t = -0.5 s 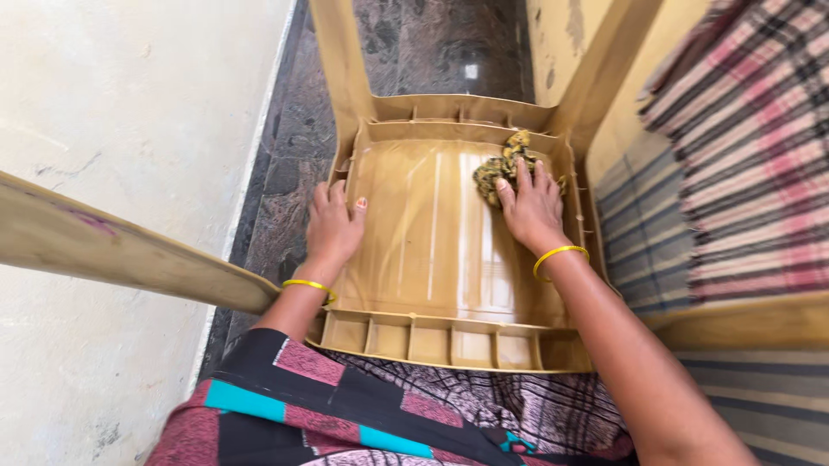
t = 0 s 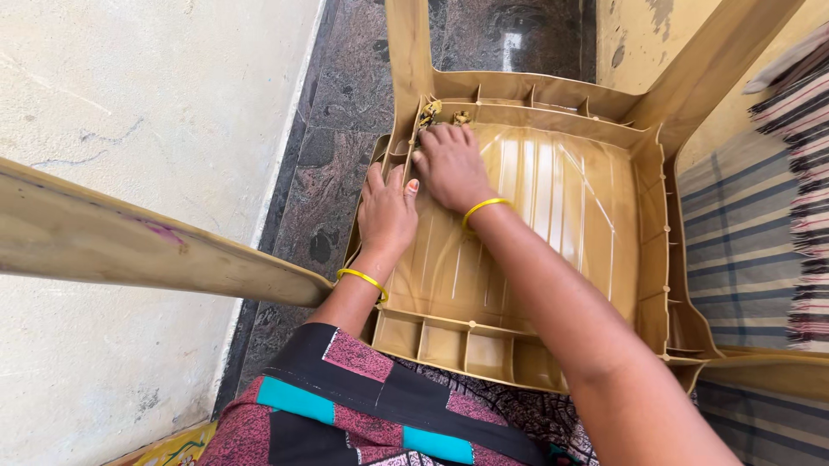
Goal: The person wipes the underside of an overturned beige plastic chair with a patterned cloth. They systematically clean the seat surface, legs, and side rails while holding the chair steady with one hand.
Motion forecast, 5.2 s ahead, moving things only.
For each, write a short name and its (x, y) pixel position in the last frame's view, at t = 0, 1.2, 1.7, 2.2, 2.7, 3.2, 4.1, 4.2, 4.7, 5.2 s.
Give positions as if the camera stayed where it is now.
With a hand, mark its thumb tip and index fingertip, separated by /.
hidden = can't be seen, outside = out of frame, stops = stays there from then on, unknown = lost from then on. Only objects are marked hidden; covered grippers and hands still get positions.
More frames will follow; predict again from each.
yellow and black patterned cloth: (442, 123) (440, 154) (441, 164) (480, 307) (611, 318) (478, 112) (637, 219) (637, 278) (605, 273) (468, 266)
right hand: (418, 154)/(424, 129) (446, 184)/(431, 164) (438, 200)/(420, 189) (506, 316)/(473, 322) (635, 284)/(599, 300) (480, 152)/(460, 131) (638, 248)/(640, 243) (639, 291)/(645, 285) (654, 257)/(657, 231) (457, 304)/(439, 287)

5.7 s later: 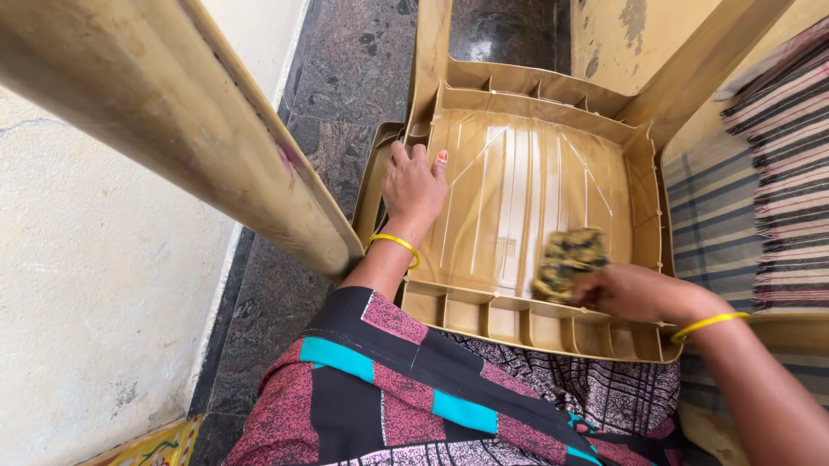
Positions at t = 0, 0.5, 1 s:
yellow and black patterned cloth: (570, 264) (641, 214) (640, 177)
right hand: (599, 303)/(573, 301) (678, 208)/(657, 193) (618, 205)/(615, 180)

